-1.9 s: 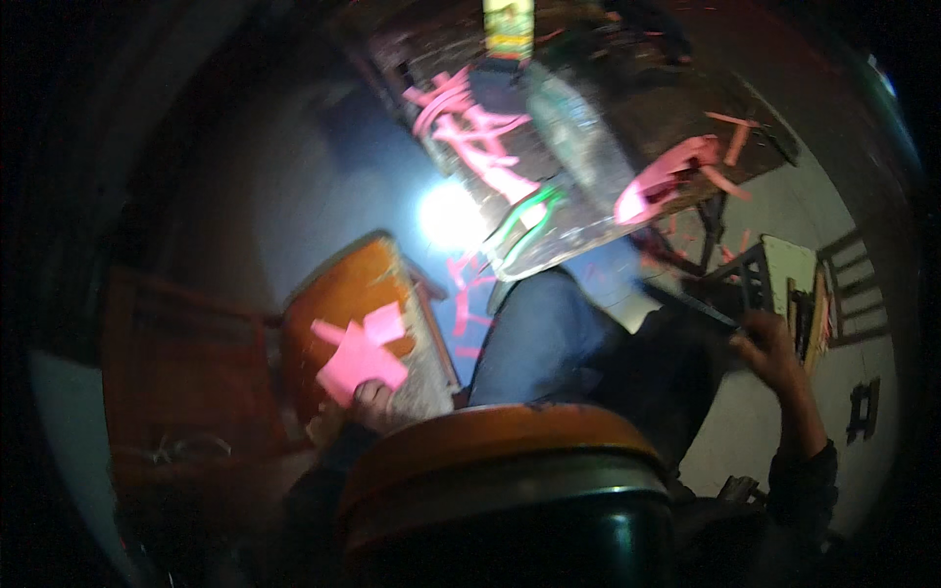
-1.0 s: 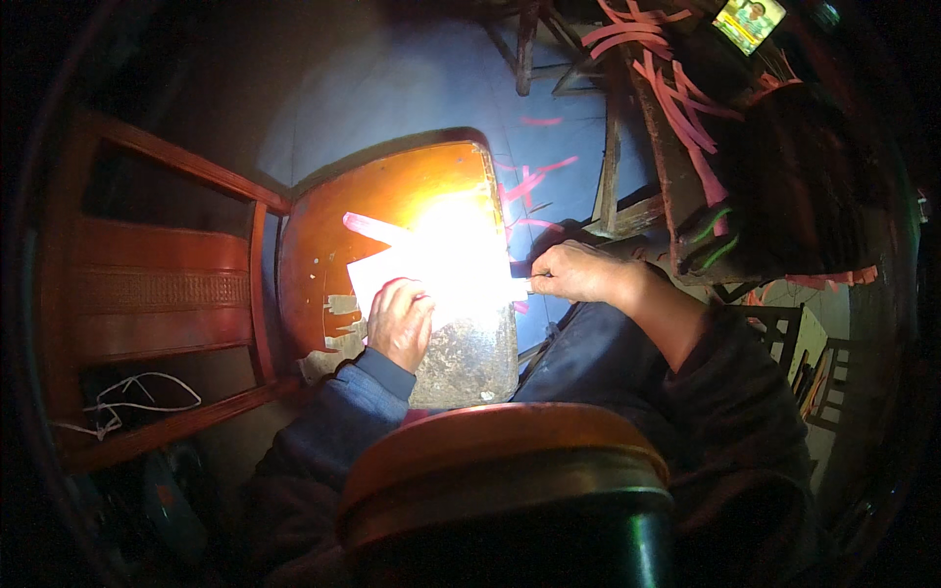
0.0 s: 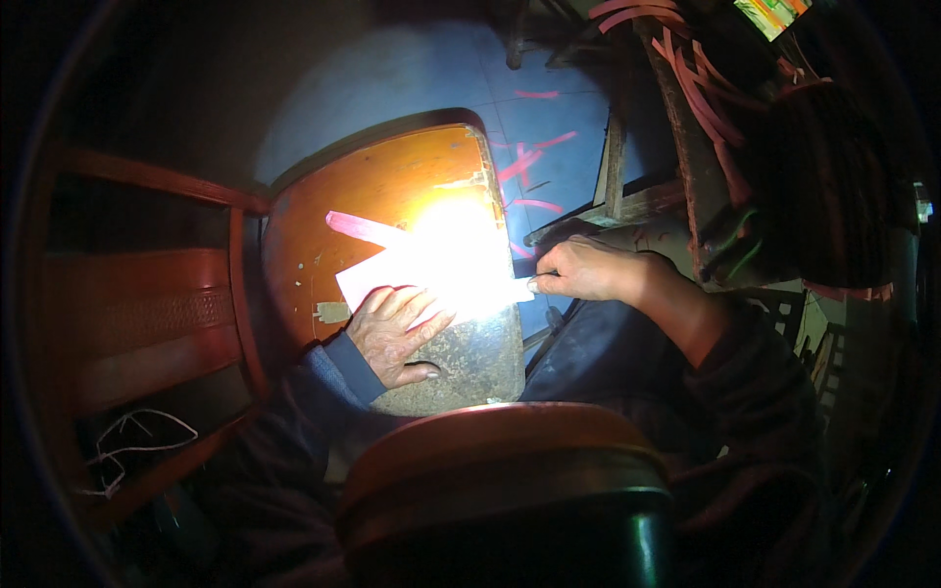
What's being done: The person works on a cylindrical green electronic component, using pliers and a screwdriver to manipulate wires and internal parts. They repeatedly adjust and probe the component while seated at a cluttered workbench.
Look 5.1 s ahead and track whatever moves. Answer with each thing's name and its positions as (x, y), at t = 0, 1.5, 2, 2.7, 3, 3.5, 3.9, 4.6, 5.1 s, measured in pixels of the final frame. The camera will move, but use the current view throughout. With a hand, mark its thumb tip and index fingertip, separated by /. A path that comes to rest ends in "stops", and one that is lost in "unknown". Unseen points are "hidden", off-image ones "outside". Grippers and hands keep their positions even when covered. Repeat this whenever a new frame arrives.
knife with dark handle: (507, 293) hidden (446, 310) (588, 479) (588, 479) (588, 479) (588, 479) hidden hidden
wide pink insulation paper strip: hidden hidden (408, 292) (567, 313) (605, 308) (642, 357) (708, 376) (781, 337) (822, 308)
pink insulation paper sheet: (400, 284) (423, 289) (397, 345) (517, 463) (517, 463) (517, 463) (517, 463) hidden hidden
left hand: (430, 376)/(452, 311) (448, 323)/(438, 266) (379, 290)/(381, 264) (480, 303)/(475, 278) (487, 314)/(490, 300) (529, 355)/(528, 340) (563, 381)/(564, 329) (727, 377)/(720, 368) (784, 297)/(777, 275)
right hand: (539, 286)/(551, 284) (534, 436)/(547, 410) (495, 315)/(489, 273) (636, 330)/(622, 324) (687, 324)/(677, 311) (744, 352)/(722, 336) (641, 420)/(693, 411) (758, 424)/(756, 409) (820, 329)/(824, 289)

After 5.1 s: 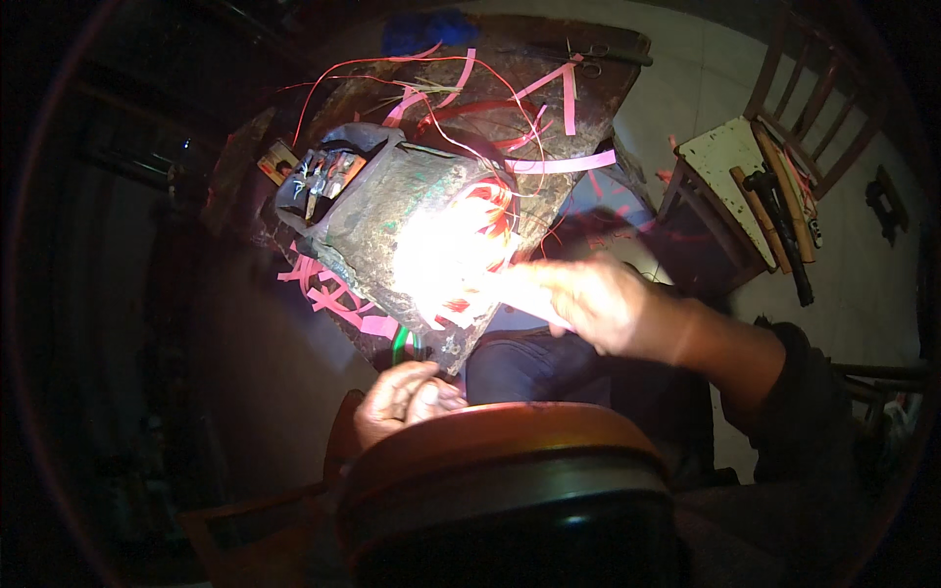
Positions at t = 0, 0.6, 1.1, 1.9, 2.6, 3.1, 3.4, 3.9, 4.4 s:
wide pink insulation paper strip: (518, 295) (487, 268) hidden hidden hidden hidden hidden hidden (490, 279)
smartphone with black stand: (278, 163) (278, 163) (278, 163) (290, 172) (292, 180) (268, 187) stops
left hand: (426, 380)/(426, 362) (301, 230)/(292, 212) (280, 210)/(252, 203) (280, 180)/(259, 161) (332, 217)/(320, 197) (294, 237)/(274, 230) (316, 206)/(333, 198) (349, 194)/(362, 188) (346, 185)/(354, 178)
right hand: (542, 307)/(501, 281) (497, 273)/(484, 268) (483, 295)/(480, 292) (527, 297)/(528, 289) (508, 290)/(512, 287) (508, 294)/(518, 290) (517, 294)/(524, 288) (490, 293)/(495, 292) (520, 308)/(519, 297)

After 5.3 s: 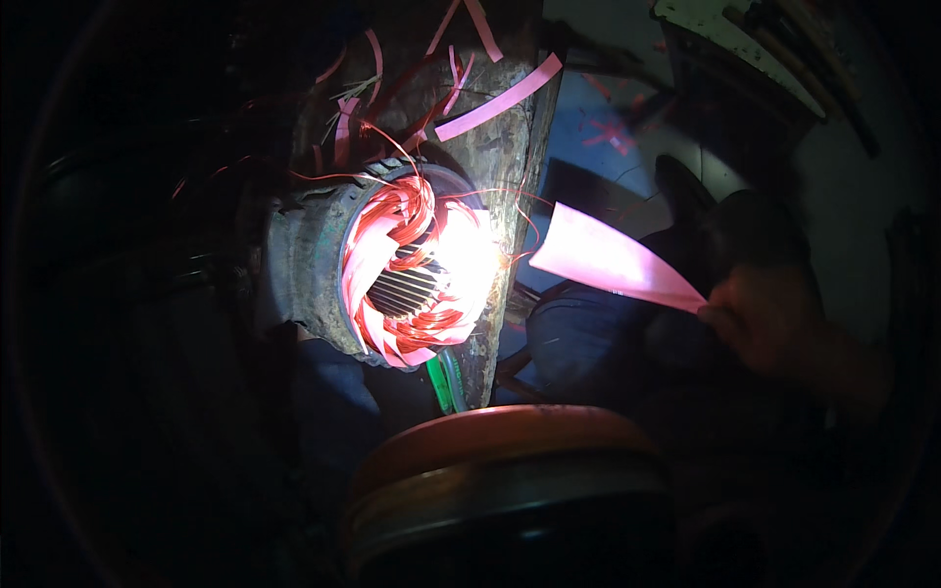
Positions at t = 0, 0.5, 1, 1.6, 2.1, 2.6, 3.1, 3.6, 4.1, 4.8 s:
wide pink insulation paper strip: (613, 260) (644, 230) (633, 368) hidden hidden hidden hidden hidden hidden hidden
left hand: (286, 248)/(288, 233) (284, 286)/(272, 272) (568, 419)/(567, 377) (583, 403)/(594, 401) (605, 390)/(604, 390) (598, 381)/(603, 374) (603, 391)/(610, 389) (590, 393)/(600, 378) (604, 397)/(607, 387) (586, 410)/(594, 398)
right hand: (696, 318)/(713, 309) (725, 292)/(736, 287) (719, 375)/(731, 367) (685, 409)/(671, 357) (623, 440)/(576, 382) (627, 417)/(609, 387) (630, 422)/(616, 392) (633, 418)/(627, 386) (627, 419)/(641, 391) (625, 426)/(644, 401)

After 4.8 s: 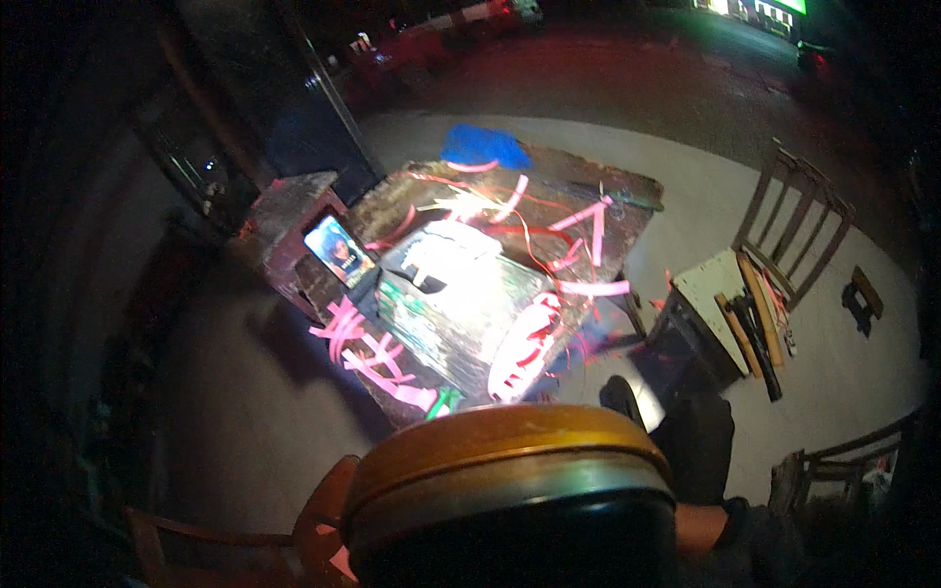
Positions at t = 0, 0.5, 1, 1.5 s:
left hand: (515, 510)/(519, 506) (475, 484)/(478, 478) (475, 488)/(474, 472) (476, 485)/(476, 468)
right hand: (553, 522)/(569, 510) (557, 480)/(532, 465) (542, 367)/(533, 366) (524, 372)/(519, 366)

